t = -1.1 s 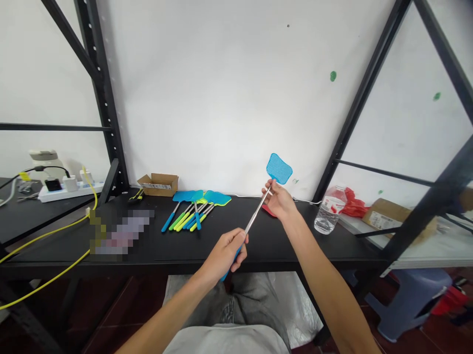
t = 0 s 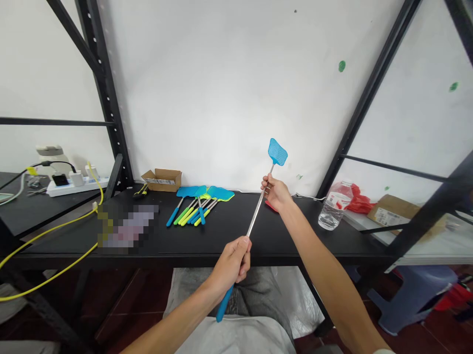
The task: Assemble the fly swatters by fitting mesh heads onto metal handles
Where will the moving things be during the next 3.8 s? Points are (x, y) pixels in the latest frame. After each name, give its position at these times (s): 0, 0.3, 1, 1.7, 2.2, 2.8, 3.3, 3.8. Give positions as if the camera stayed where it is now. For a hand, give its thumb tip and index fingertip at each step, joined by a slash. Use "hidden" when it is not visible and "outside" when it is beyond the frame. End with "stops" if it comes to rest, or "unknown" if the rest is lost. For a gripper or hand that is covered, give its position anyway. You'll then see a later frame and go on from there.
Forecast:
blue telescopic fly swatter: (256, 215) (264, 229) (259, 226) (267, 232) (266, 230) (258, 244) (257, 253) (246, 258)
left hand: (248, 235)/(249, 252) (249, 266)/(249, 288) (244, 270)/(246, 294) unknown
right hand: (267, 170)/(265, 179) (284, 167)/(282, 175) (273, 173)/(272, 178) (277, 155)/(275, 163) (274, 164)/(273, 176) (265, 190)/(262, 204) (260, 218)/(258, 232) (244, 275)/(240, 299)

